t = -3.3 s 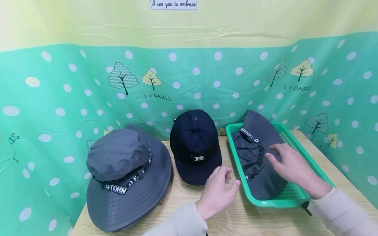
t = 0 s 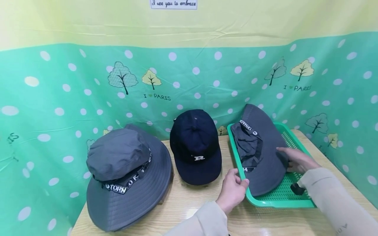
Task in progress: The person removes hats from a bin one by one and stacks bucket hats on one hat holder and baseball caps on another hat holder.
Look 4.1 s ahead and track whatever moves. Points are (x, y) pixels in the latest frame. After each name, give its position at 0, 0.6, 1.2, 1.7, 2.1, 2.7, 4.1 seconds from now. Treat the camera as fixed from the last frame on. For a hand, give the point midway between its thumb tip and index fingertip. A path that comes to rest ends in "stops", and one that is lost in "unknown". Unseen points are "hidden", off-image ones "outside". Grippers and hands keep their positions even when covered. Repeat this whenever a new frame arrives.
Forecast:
gray bucket hat with lettered band: (260, 147) (261, 147) (268, 147) (275, 148) (252, 158) (248, 156) (266, 153)
left hand: (243, 175) (243, 175) (242, 176) (239, 171) (243, 159) (239, 160) (239, 171)

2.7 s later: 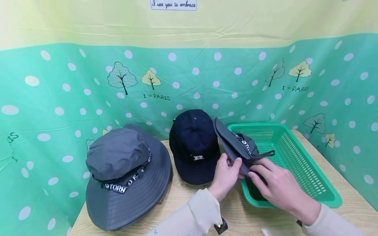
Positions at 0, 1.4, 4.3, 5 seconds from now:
gray bucket hat with lettered band: (247, 155) (265, 152) (273, 150) (248, 149)
left hand: (238, 160) (238, 171) (217, 142) (192, 139)
right hand: (249, 173) (294, 125) unknown

